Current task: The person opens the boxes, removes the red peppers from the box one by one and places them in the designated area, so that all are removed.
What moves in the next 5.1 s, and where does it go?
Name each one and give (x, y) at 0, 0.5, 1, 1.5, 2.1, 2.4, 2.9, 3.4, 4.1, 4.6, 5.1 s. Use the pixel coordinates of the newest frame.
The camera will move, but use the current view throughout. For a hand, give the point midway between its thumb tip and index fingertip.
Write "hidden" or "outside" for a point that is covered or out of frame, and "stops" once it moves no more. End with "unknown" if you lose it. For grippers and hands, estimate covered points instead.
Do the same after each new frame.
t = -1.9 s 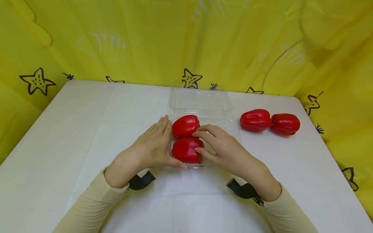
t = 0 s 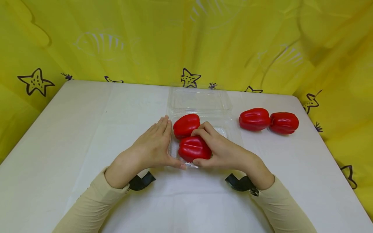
red bell pepper: (195, 149) (205, 151) (207, 149) (213, 147) (219, 139) (225, 134) (234, 130) (247, 126) (253, 128) (256, 134) (257, 139)
right hand: (195, 150) (201, 151) (203, 147) (209, 148) (216, 140) (222, 134) (232, 130) (246, 125) (250, 130) (253, 135) (253, 140)

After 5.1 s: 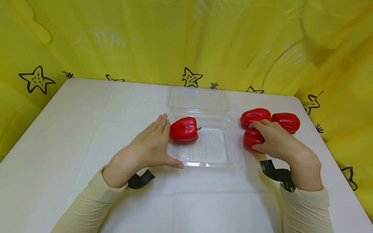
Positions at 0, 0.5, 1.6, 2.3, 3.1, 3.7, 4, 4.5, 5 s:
red bell pepper: (184, 130) (184, 130) (184, 130) (184, 130) (184, 130) (184, 130) (184, 131) (190, 136) (195, 138)
right hand: (254, 141) (254, 143) (255, 141) (233, 129) (208, 129) (190, 133) (187, 134) (189, 138) (192, 138)

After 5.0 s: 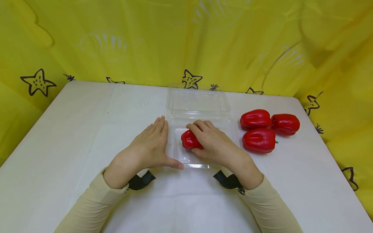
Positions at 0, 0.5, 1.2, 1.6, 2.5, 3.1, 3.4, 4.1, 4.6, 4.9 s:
red bell pepper: (195, 139) (204, 134) (221, 127) (241, 127) (264, 127) (282, 127) (289, 127) (296, 133) (294, 139) (292, 141)
right hand: (193, 140) (201, 135) (221, 129) (240, 129) (265, 129) (283, 128) (292, 128) (297, 135) (293, 141) (291, 142)

